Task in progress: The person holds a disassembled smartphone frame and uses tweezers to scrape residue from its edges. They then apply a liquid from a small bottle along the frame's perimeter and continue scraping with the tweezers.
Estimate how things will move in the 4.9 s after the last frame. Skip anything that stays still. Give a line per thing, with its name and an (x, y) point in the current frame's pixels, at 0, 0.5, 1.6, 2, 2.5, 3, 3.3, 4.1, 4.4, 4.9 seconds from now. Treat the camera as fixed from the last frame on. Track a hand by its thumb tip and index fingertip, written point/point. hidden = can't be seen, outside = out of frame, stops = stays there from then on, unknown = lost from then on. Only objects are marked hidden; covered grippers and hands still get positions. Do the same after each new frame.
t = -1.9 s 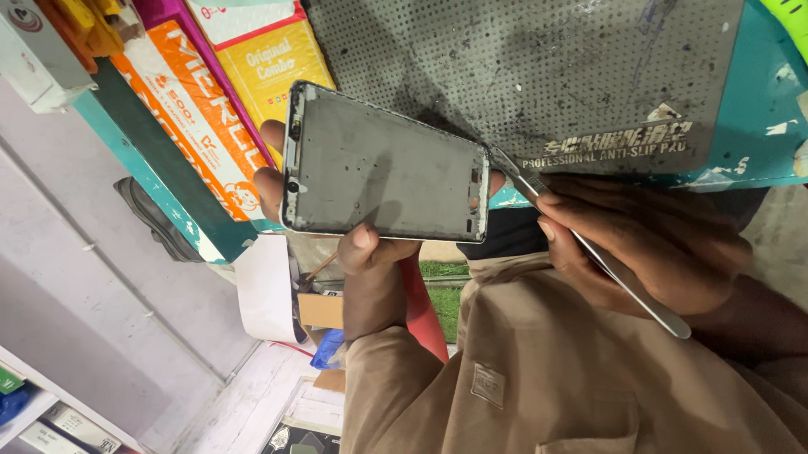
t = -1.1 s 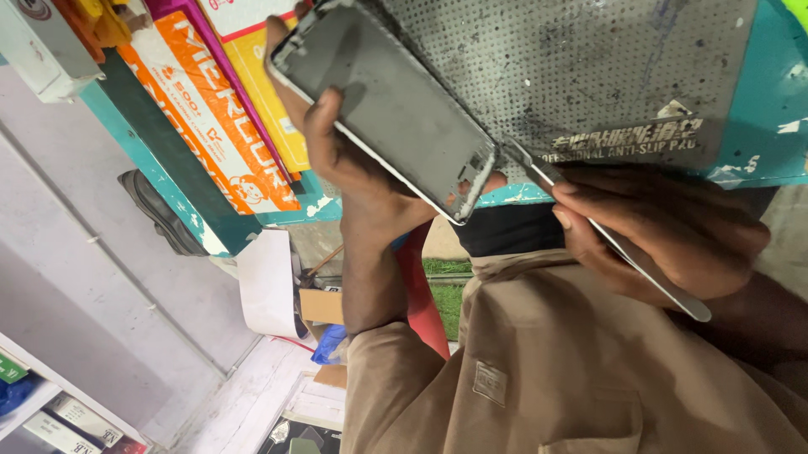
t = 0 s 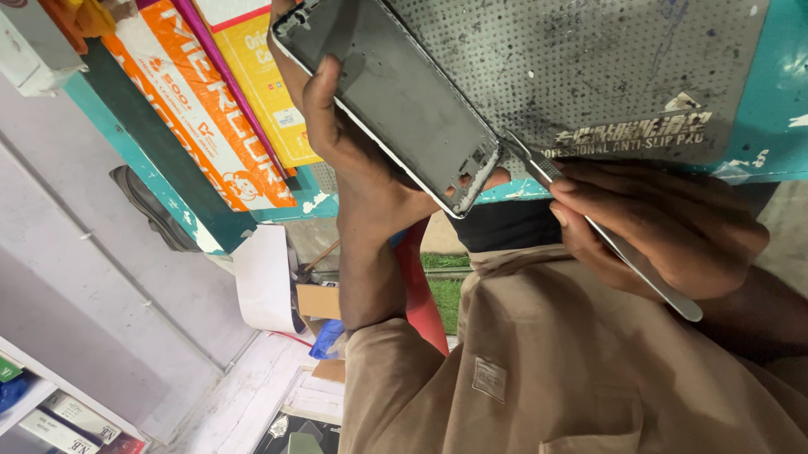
disassembled smartphone frame: (389, 98) (386, 97) (389, 108) (385, 121) (383, 127) (380, 132) (390, 145) (401, 154) stops
metal tweezers: (601, 230) (601, 228) (602, 230) (607, 229) (615, 225) (630, 215) (625, 218) (643, 215) stops
left hand: (504, 180)/(319, 63) (500, 177)/(320, 76) (505, 169)/(332, 99) (499, 180)/(332, 140) (490, 181)/(346, 158) (352, 170)/(410, 106) (361, 200)/(262, 126) (388, 230)/(399, 147) (381, 224)/(402, 146) (384, 216)/(277, 149)
right hand: (562, 203)/(565, 179) (556, 207)/(562, 182) (559, 203)/(565, 183) (564, 208)/(567, 181) (564, 203)/(570, 177) (578, 218)/(572, 179) (570, 211)/(573, 175) (576, 210)/(562, 171) (579, 204)/(576, 166) (592, 203)/(596, 173)

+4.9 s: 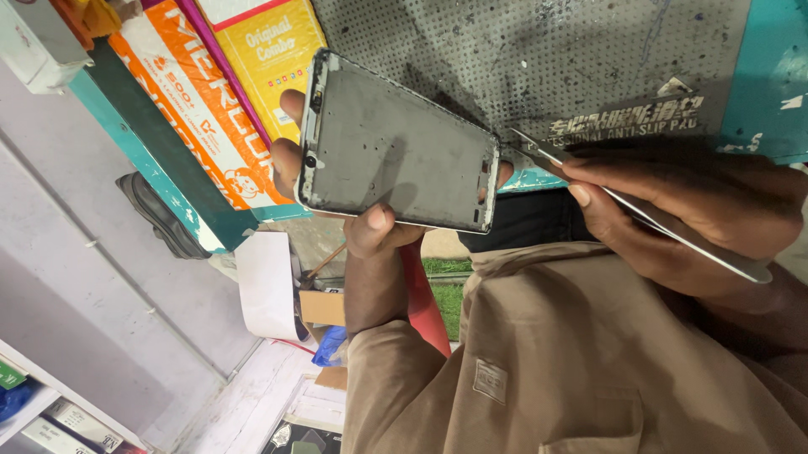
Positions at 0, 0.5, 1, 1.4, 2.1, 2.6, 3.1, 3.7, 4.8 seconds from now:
disassembled smartphone frame: (399, 148) (334, 143) (347, 146) (370, 134) (351, 167) (369, 158) (353, 158) (355, 148) (349, 152)
metal tweezers: (634, 208) (606, 238) (668, 247) (642, 272) (665, 323) (605, 87) (590, 69) (590, 69) (598, 79)
left hand: (384, 212)/(279, 147) (279, 198)/(314, 91) (290, 189)/(343, 96) (309, 192)/(343, 105) (486, 201)/(300, 214) (328, 210)/(266, 84) (310, 216)/(391, 117) (312, 202)/(381, 113) (312, 201)/(387, 111)
right hand: (589, 197)/(592, 168) (537, 193)/(537, 166) (558, 193)/(569, 161) (560, 189)/(566, 160) (543, 192)/(564, 188) (617, 178)/(651, 181) (656, 183)/(688, 184) (634, 190)/(668, 165) (660, 184)/(684, 173)

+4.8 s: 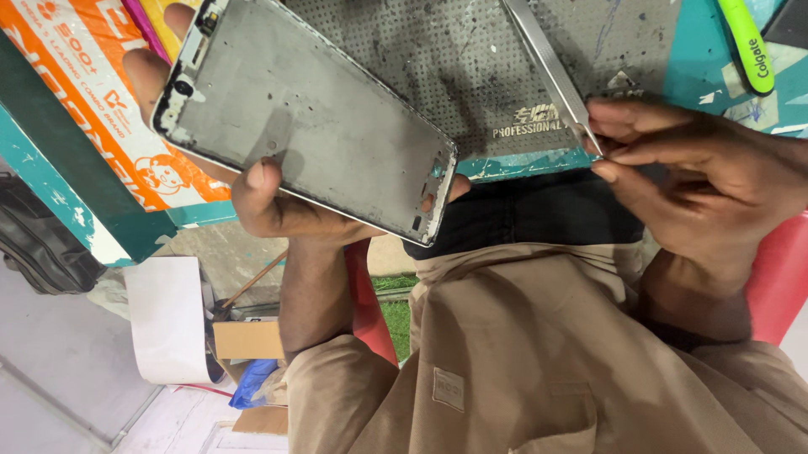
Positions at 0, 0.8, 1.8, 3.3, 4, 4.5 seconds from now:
disassembled smartphone frame: (307, 122) (311, 122) (330, 128) (430, 199) (386, 181) (333, 142)
metal tweezers: (547, 57) (491, 60) (489, 68) (657, 98) (660, 97) (649, 70)
left hand: (264, 174)/(347, 83) (270, 174)/(361, 98) (300, 169)/(306, 65) (456, 246)/(405, 325) (362, 268)/(288, 130) (400, 184)/(271, 206)
right hand: (602, 153)/(622, 139) (576, 165)/(600, 154) (505, 123)/(530, 85) (586, 111)/(613, 69) (593, 117)/(616, 86) (553, 94)/(588, 47)

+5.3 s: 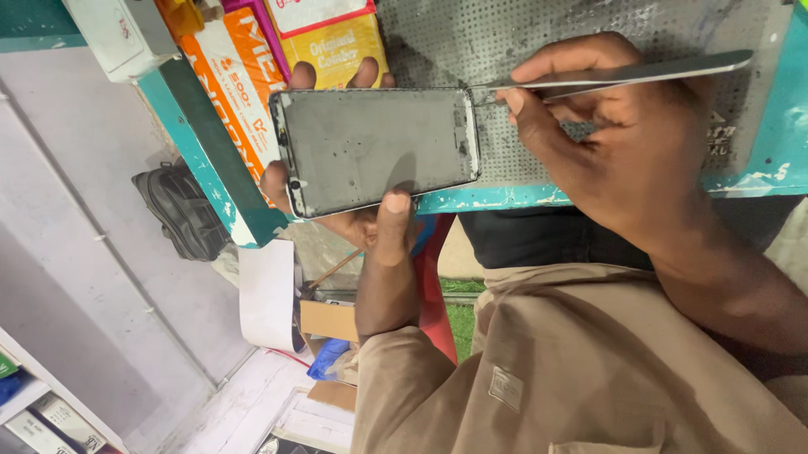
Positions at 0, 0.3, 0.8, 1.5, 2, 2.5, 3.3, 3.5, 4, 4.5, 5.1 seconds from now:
metal tweezers: (609, 78) (589, 49) (574, 60) (581, 73) (602, 90) (620, 88) (632, 87) (631, 87) (618, 103) (617, 95) (631, 95)
left hand: (406, 184)/(276, 165) (404, 179)/(263, 145) (395, 186)/(262, 130) (419, 194)/(278, 148) (418, 194)/(272, 146) (417, 199)/(276, 151) (420, 198)/(270, 147) (421, 199)/(273, 147) (421, 199)/(274, 148) (422, 198)/(283, 152) (418, 204)/(269, 150)
right hand: (511, 94)/(532, 73) (524, 78)/(543, 63) (523, 88)/(550, 63) (552, 101)/(564, 65) (570, 126)/(592, 50) (575, 151)/(607, 65) (586, 141)/(617, 62) (582, 136)/(613, 57) (565, 144)/(608, 72) (545, 132)/(588, 82) (519, 116)/(542, 87)

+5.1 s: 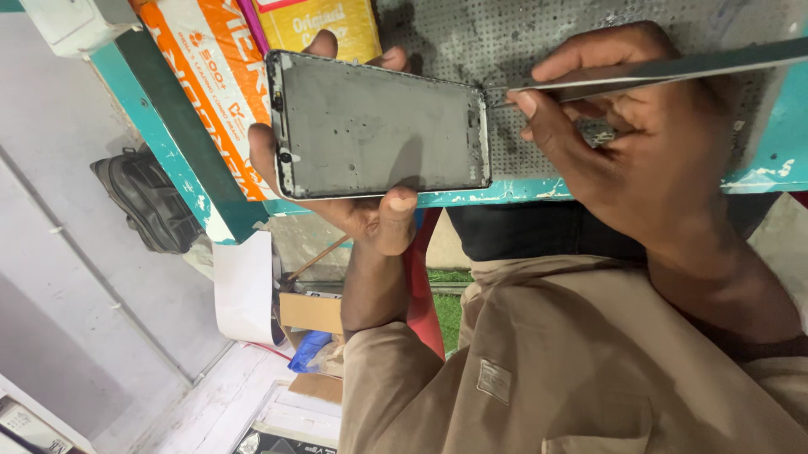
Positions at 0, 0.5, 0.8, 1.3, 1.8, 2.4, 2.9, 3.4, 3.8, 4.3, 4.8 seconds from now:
disassembled smartphone frame: (379, 129) (380, 126) (380, 129) (382, 132) (382, 131) (381, 134) (383, 135) (381, 135) (382, 133) (387, 153) (392, 154)
metal tweezers: (644, 76) (650, 47) (621, 55) (633, 56) (620, 56) (609, 56) (614, 57) (610, 55) (605, 55) (575, 47) (572, 51)
left hand: (412, 193)/(245, 132) (416, 194)/(254, 132) (416, 194)/(255, 133) (420, 202)/(263, 138) (419, 205)/(271, 138) (417, 205)/(262, 135) (417, 210)/(268, 137) (420, 209)/(283, 143) (419, 208)/(285, 144) (432, 214)/(314, 182) (434, 221)/(315, 176)
right hand: (521, 97)/(547, 66) (527, 97)/(556, 73) (523, 85)/(549, 69) (543, 86)/(551, 76) (547, 79)/(555, 69) (545, 75)/(550, 65) (539, 76)/(547, 68) (539, 76)/(547, 67) (541, 73)/(545, 69) (536, 63)/(536, 59) (532, 70)/(529, 70)

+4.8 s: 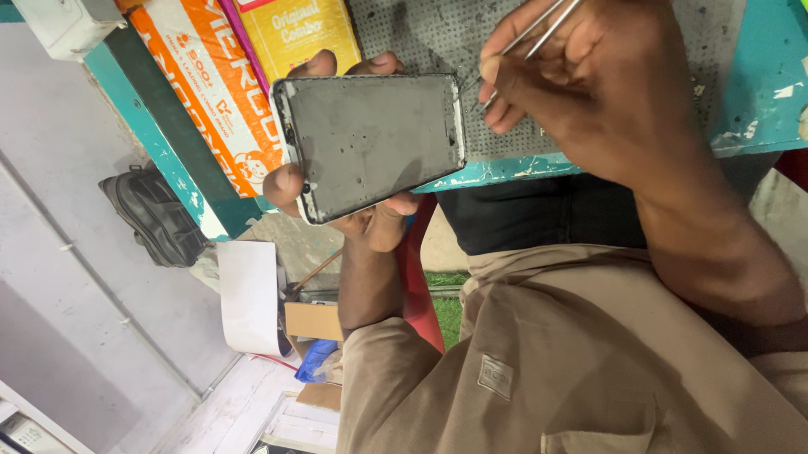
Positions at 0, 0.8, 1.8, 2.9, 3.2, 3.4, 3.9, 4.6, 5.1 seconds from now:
disassembled smartphone frame: (370, 143) (367, 145) (376, 149) (361, 134) (357, 124) (361, 130) (366, 133) (359, 130) (362, 127)
metal tweezers: (535, 33) (543, 38) (541, 40) (551, 37) (560, 36) (555, 43) (564, 43) (582, 73) (547, 126)
left hand: (415, 206)/(298, 168) (400, 209)/(290, 159) (318, 196)/(331, 87) (406, 197)/(284, 156) (369, 179)/(276, 105) (408, 190)/(282, 143) (406, 197)/(286, 149) (407, 190)/(273, 145) (415, 190)/(257, 138)
right hand: (499, 54)/(496, 55) (505, 55)/(504, 47) (503, 55)/(502, 52) (491, 64)/(494, 55) (496, 62)/(496, 50) (495, 64)/(499, 54) (495, 69)/(502, 59) (479, 85)/(486, 74) (478, 87)/(473, 71)

